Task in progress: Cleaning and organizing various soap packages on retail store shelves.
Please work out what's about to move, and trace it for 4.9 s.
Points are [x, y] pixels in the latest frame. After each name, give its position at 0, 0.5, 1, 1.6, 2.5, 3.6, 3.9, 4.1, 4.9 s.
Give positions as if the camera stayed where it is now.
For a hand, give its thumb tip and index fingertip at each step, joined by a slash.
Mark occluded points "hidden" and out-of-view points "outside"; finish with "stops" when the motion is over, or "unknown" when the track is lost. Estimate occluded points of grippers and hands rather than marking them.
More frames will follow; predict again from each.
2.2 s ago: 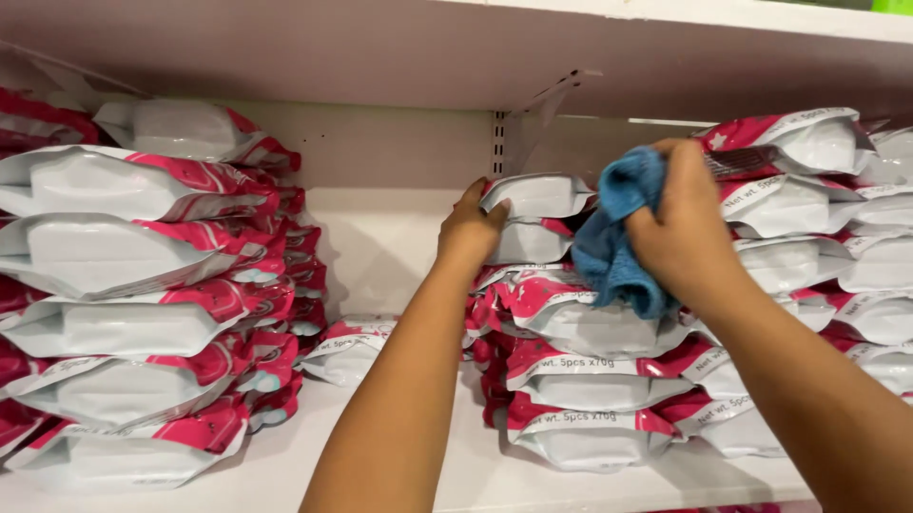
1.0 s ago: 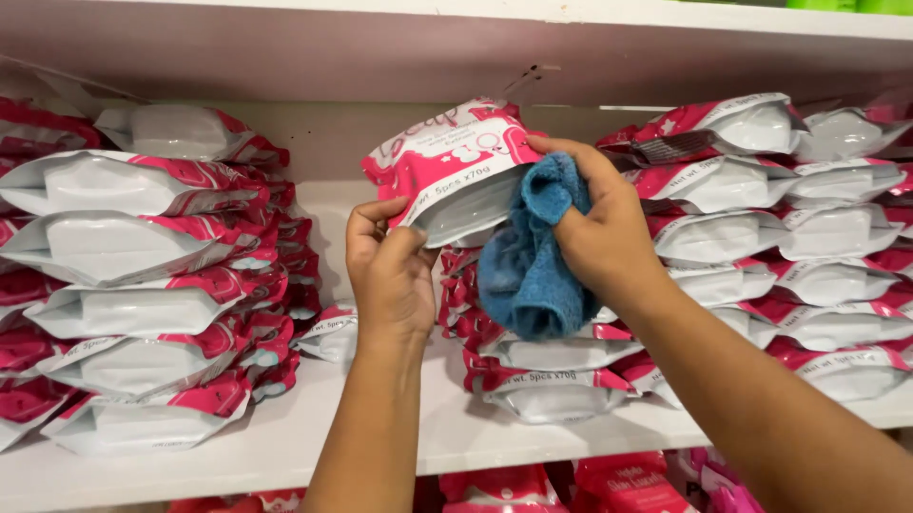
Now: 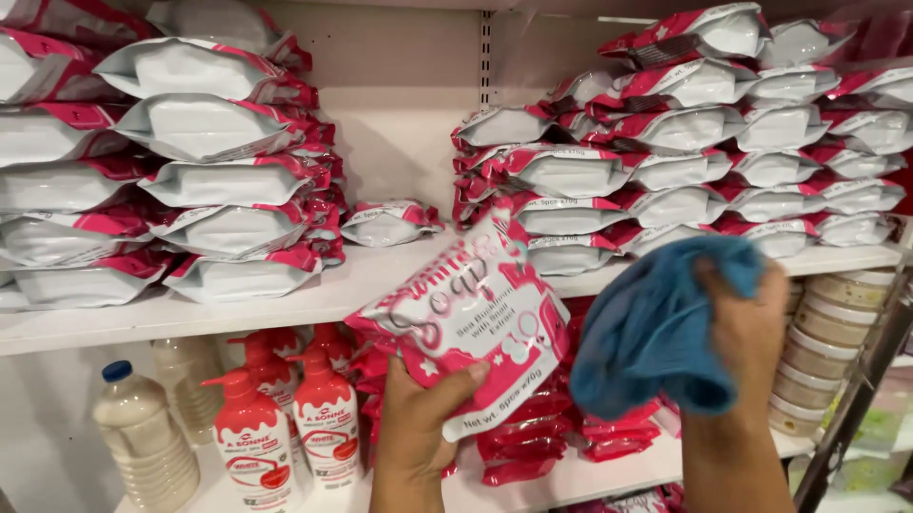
pink and white Beauty White soap pouch: [474, 325] [428, 371] [450, 387] [511, 380] [537, 350] [591, 364] [609, 359] [613, 360] [623, 378]
blue cleaning cloth: [659, 325] [480, 374] [491, 405] [574, 400] [578, 448] [665, 448] [652, 486] [656, 498] outside
left hand: [481, 370]/[452, 305] [462, 429]/[443, 375] [458, 395]/[493, 376] [540, 437]/[515, 361] [536, 383]/[515, 358] [627, 421]/[599, 379] [649, 417]/[613, 376] [653, 420]/[623, 375] [659, 442]/[596, 362]
right hand: [686, 264]/[708, 242] [467, 393]/[470, 336] [482, 375]/[508, 313] [556, 375]/[597, 323] [576, 457]/[590, 417] [691, 414]/[702, 380] [664, 446]/[645, 418] [660, 452]/[642, 434] [699, 459]/[691, 441]

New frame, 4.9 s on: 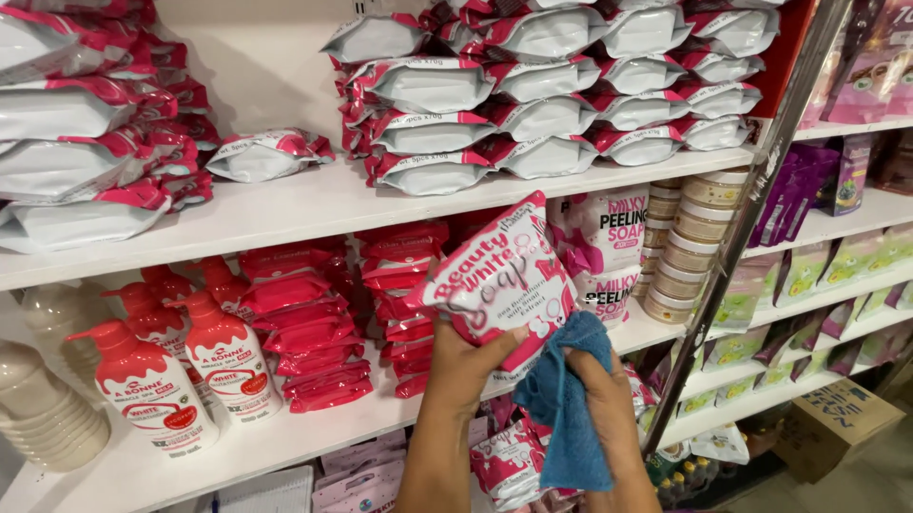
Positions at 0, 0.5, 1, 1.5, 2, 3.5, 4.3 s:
pink and white Beauty White soap pouch: [506, 288] [512, 295] [523, 321] [512, 317] [517, 315] [488, 306] [488, 296]
blue cleaning cloth: [568, 399] [563, 385] [573, 401] [618, 340] [552, 272] [564, 286] [567, 367]
left hand: [526, 336]/[478, 276] [523, 343]/[460, 269] [455, 268]/[458, 259] [464, 263]/[480, 263] [491, 274]/[509, 261] [507, 343]/[488, 319] [444, 275]/[406, 227]
right hand: [573, 349]/[570, 337] [577, 331]/[546, 313] [584, 349]/[565, 337] [604, 329]/[621, 308] [543, 254]/[556, 215] [568, 275]/[603, 245] [531, 354]/[557, 293]

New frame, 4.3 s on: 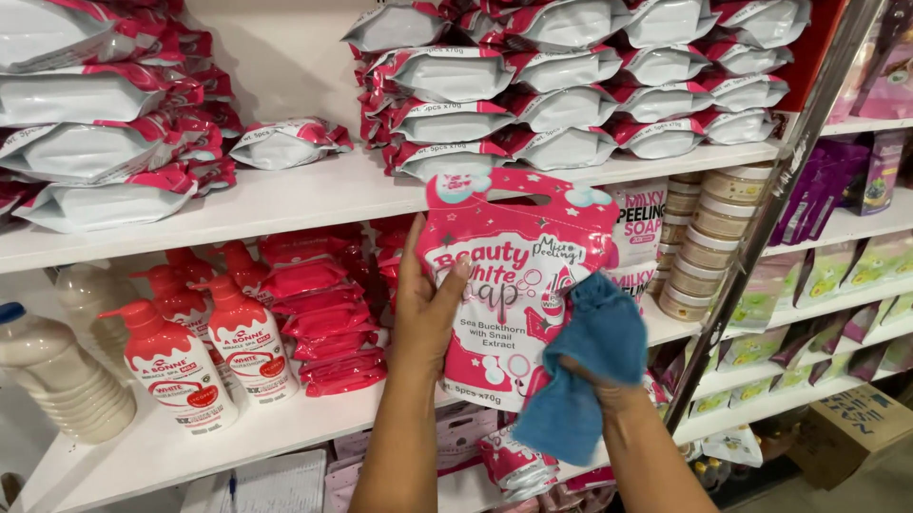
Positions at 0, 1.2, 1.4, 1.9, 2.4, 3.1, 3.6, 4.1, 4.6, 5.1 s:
pink and white Beauty White soap pouch: [509, 289] [485, 263] [520, 246] [524, 375] [488, 257] [438, 276] [450, 283] [453, 249] [500, 245] [368, 243]
blue cleaning cloth: [585, 363] [520, 348] [515, 345] [525, 282] [523, 348] [538, 391] [549, 365] [559, 335] [587, 367] [498, 276]
left hand: [466, 267]/[429, 219] [472, 313]/[500, 299] [479, 326]/[504, 309] [505, 337]/[520, 317] [467, 298]/[499, 289] [409, 290]/[440, 263] [444, 292]/[427, 269] [509, 269]/[385, 265] [500, 303]/[395, 249] [373, 253]/[248, 224]
right hand: [549, 350]/[577, 289] [533, 341]/[524, 298] [524, 336]/[525, 276] [521, 253]/[514, 234] [542, 372]/[548, 299] [521, 404]/[539, 359] [537, 338]/[528, 316] [557, 326]/[560, 285] [580, 333]/[574, 295] [483, 255]/[523, 220]

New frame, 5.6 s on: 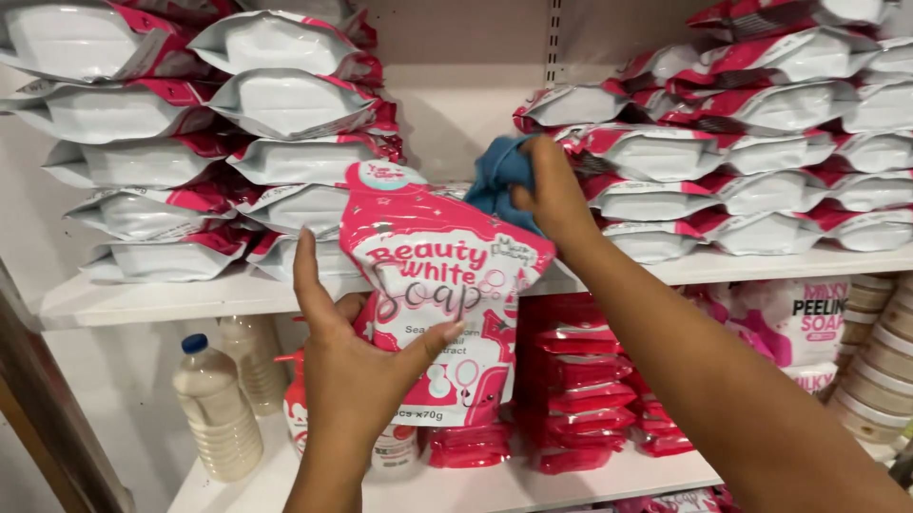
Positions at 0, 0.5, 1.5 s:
pink and white Beauty White soap pouch: [435, 302] [423, 260] [370, 251]
blue cleaning cloth: [502, 182] [502, 260] [502, 260]
left hand: [452, 324]/[296, 240] [436, 282]/[298, 191] [382, 236]/[223, 173]
right hand: [518, 188]/[523, 150] [560, 166]/[544, 133] [460, 212]/[452, 174]

